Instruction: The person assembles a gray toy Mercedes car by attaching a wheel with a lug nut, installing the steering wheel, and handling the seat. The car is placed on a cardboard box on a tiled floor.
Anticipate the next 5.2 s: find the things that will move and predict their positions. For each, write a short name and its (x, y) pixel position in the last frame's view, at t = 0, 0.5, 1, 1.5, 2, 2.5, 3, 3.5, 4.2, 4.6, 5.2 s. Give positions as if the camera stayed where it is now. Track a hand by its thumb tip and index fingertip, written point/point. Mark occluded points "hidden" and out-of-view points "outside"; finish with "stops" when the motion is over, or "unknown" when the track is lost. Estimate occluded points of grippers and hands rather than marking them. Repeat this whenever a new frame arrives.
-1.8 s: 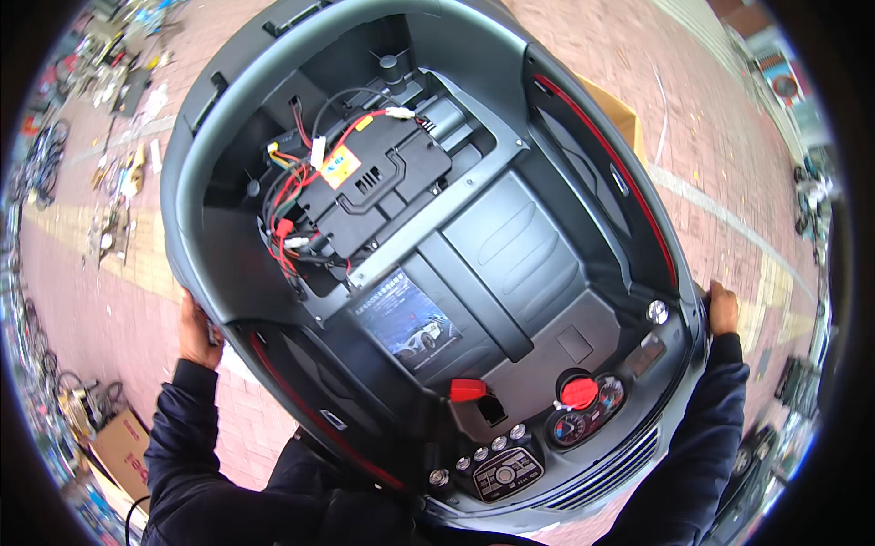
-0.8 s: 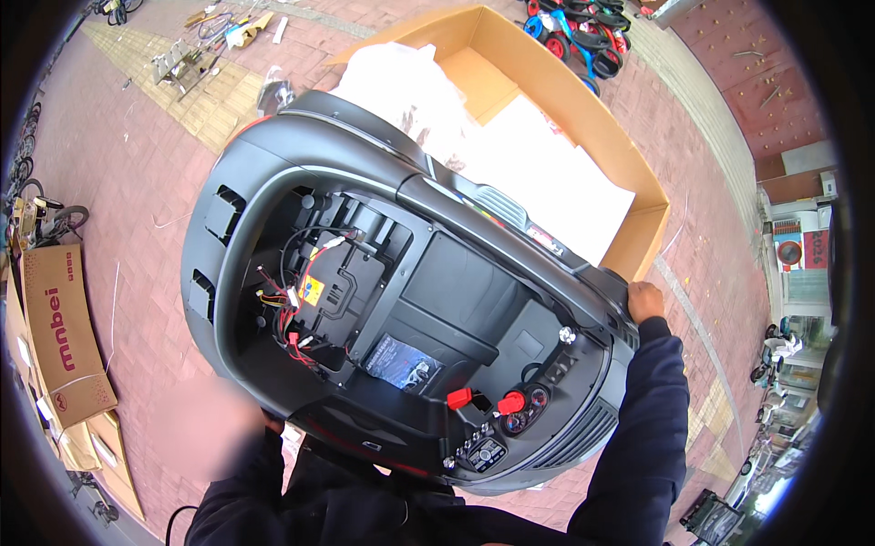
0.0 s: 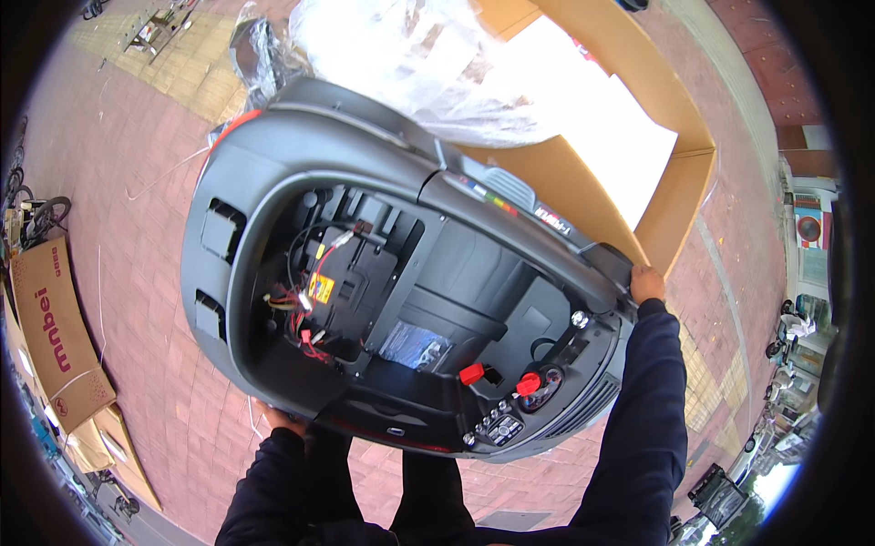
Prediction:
black toy steering wheel: hidden hidden hidden hidden hidden hidden hidden hidden hidden (257, 152) (169, 112)
small clear plastic bag: hidden hidden hidden hidden hidden hidden hidden hidden hidden (256, 149) (161, 112)
small metal socket wrench: hidden (292, 398) (298, 403) (347, 466) (332, 541) (305, 512) (204, 498) (206, 509) (261, 374) (370, 343) (449, 339)
left hand: (249, 396)/(278, 387) (259, 378)/(284, 376) (255, 377)/(280, 377) (335, 462)/(342, 458) (311, 526)/(325, 521) (241, 487)/(254, 481) (167, 478)/(183, 469) (178, 485)/(192, 485) (160, 320)/(172, 320) (254, 157)/(258, 137) (134, 105)/(126, 94)
right hand: (636, 274)/(637, 276) (654, 265)/(653, 268) (631, 299)/(638, 294) (401, 510)/(406, 496) (326, 544)/(324, 531) (296, 508)/(298, 490) (194, 491)/(198, 475) (182, 480)/(183, 475) (248, 374)/(263, 366) (360, 341)/(371, 334) (440, 331)/(447, 333)

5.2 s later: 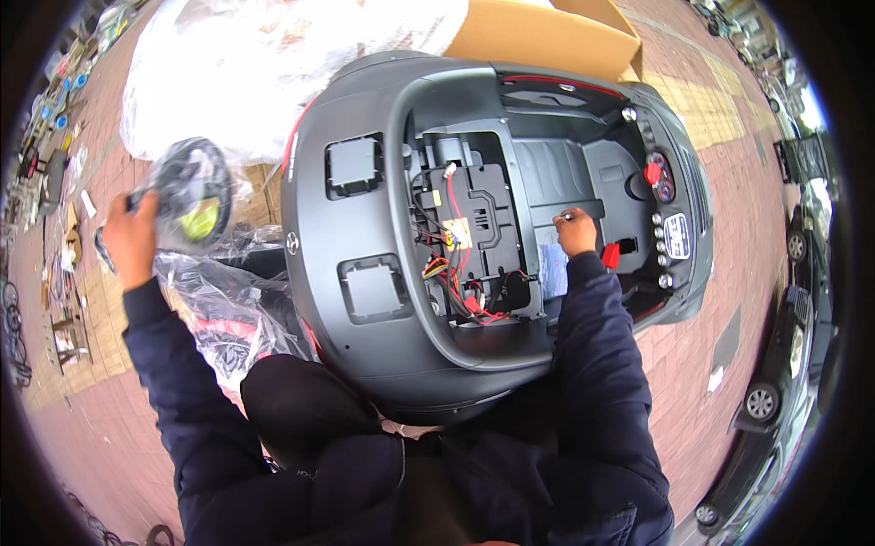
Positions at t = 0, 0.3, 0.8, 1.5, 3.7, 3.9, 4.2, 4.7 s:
black toy steering wheel: (189, 194) (373, 161) (562, 211) (521, 238) (517, 265) (523, 230) (532, 218) (501, 146)
small clear plastic bag: (180, 198) (345, 164) (567, 197) (520, 213) (509, 250) (500, 203) (511, 202) (585, 192)
left hand: (150, 194)/(134, 201) (221, 129)/(228, 124) (512, 180)/(492, 162) (521, 203)/(523, 180) (500, 223)/(493, 228) (480, 228)/(486, 190) (487, 236)/(490, 193) (486, 197)/(467, 183)
right hand: (553, 218)/(559, 218) (556, 178)/(538, 161) (594, 208)/(591, 199) (563, 212)/(579, 191) (576, 231)/(568, 216) (602, 196)/(591, 183) (581, 201)/(567, 206) (644, 230)/(647, 229)

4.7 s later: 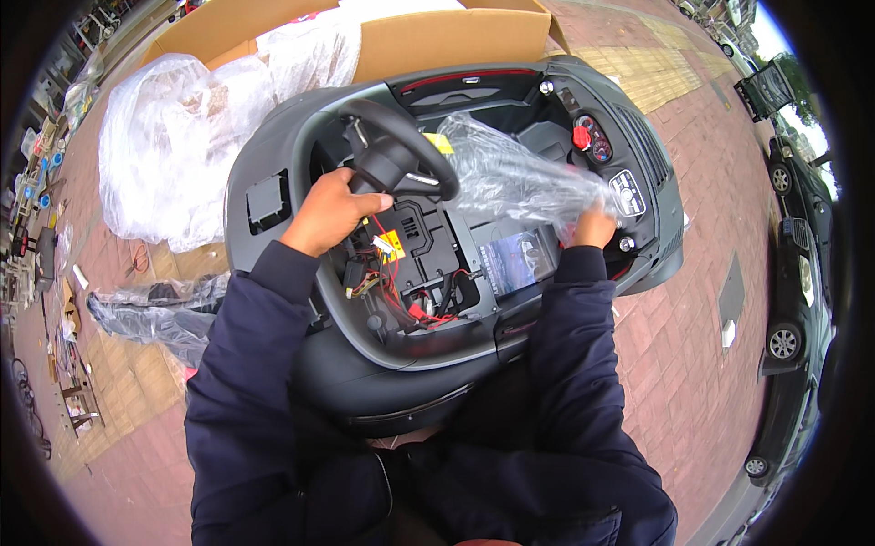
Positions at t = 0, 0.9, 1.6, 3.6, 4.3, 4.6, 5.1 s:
black toy steering wheel: (394, 150) (531, 203) hidden hidden hidden (465, 191) (465, 191)
small clear plastic bag: (520, 177) (526, 245) hidden hidden hidden (498, 230) (498, 230)
orange-handled scissors: (139, 257) (139, 257) (139, 257) (129, 267) (354, 168) (489, 118) (556, 157)
left hand: (387, 201)/(372, 194) (219, 195)/(226, 198) (169, 252)/(162, 256) (145, 277)/(144, 278) (348, 218)/(337, 200) (460, 194)/(457, 175) (483, 226)/(474, 206)
right hand: (590, 198)/(595, 197) (543, 204)/(535, 212) (266, 271)/(277, 205) (265, 265)/(285, 201) (368, 183)/(367, 163) (478, 172)/(471, 169) (533, 172)/(542, 178)

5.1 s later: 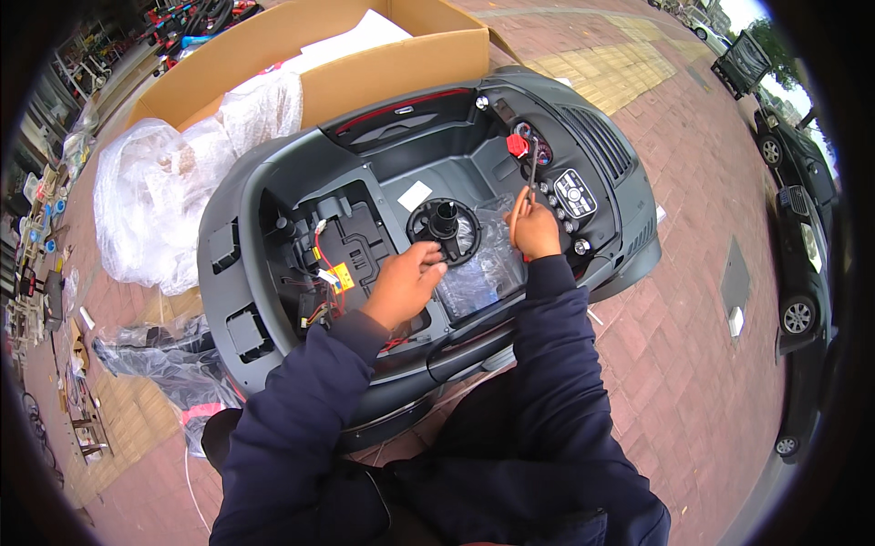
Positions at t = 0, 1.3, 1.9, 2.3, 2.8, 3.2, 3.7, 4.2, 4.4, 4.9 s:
black toy steering wheel: (443, 229) (443, 229) (443, 229) (443, 229) (443, 229) (440, 231) (458, 224) (457, 242) (453, 232) (458, 224)
orange-handled scissors: (528, 191) (512, 194) (528, 195) (460, 234) (426, 272) (454, 284) (462, 284) stops
left hand: (443, 267)/(436, 248) (440, 297)/(436, 286) (439, 296)/(436, 283) (435, 270)/(423, 251) (425, 248)/(433, 267) (450, 267)/(440, 276) (457, 198)/(456, 184) (481, 175)/(484, 175) (486, 164)/(486, 164) (498, 162)/(495, 167)
right hand: (506, 209)/(517, 214) (506, 201)/(513, 212) (505, 200)/(507, 201) (456, 242)/(472, 246) (483, 218)/(489, 214) (449, 208)/(450, 206) (459, 183)/(455, 177) (516, 154)/(505, 162) (513, 155)/(507, 161) (509, 152)/(506, 158)

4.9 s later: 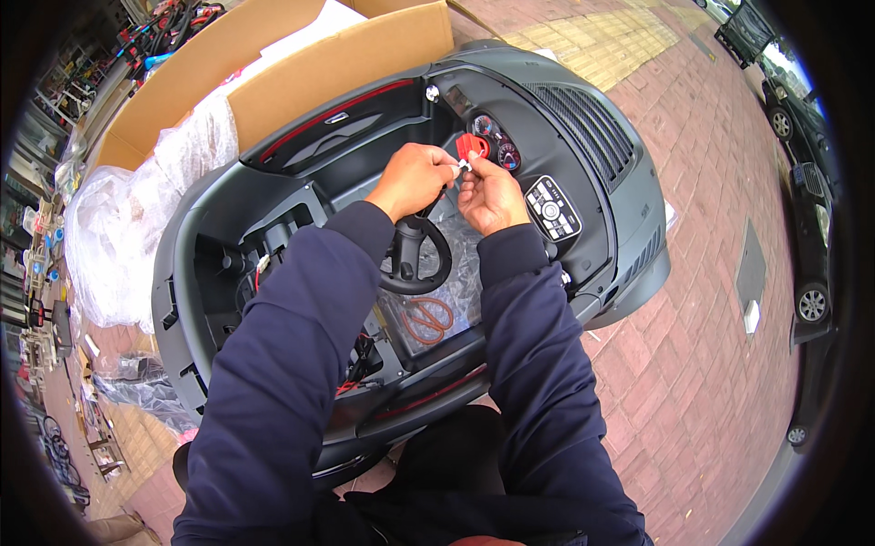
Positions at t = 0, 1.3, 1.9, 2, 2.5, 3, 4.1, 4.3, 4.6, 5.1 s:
black toy steering wheel: (410, 251) (400, 243) (418, 256) (421, 257) (415, 246) (417, 244) (435, 259) (436, 258) (435, 264) (435, 268)

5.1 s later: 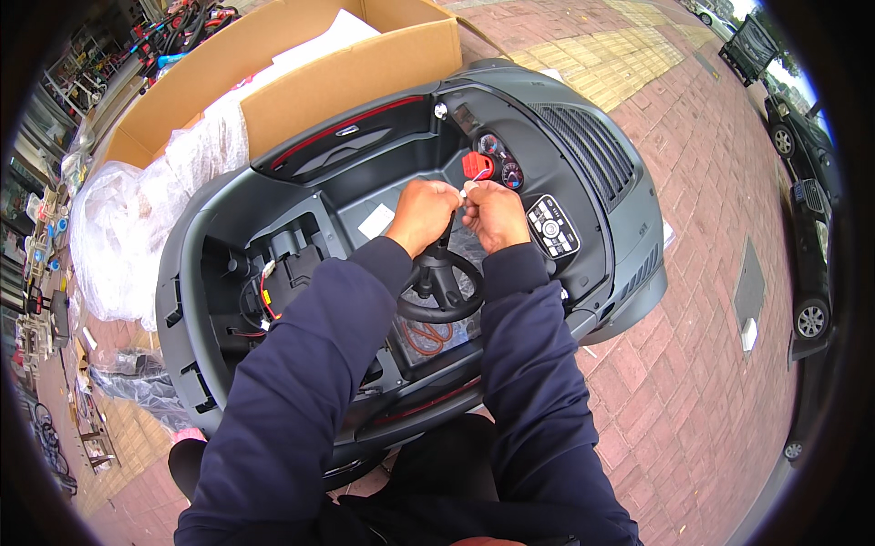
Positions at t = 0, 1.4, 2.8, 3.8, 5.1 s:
black toy steering wheel: (437, 281) (436, 276) (450, 112) (397, 124) (440, 106)
left hand: (456, 200)/(458, 205) (443, 176)/(447, 187) (466, 164)/(459, 142) (429, 129)/(436, 134) (475, 149)/(465, 134)
right hand: (467, 183)/(467, 191) (452, 253)/(458, 235) (551, 162)/(526, 161) (480, 163)/(484, 157) (484, 183)/(488, 167)

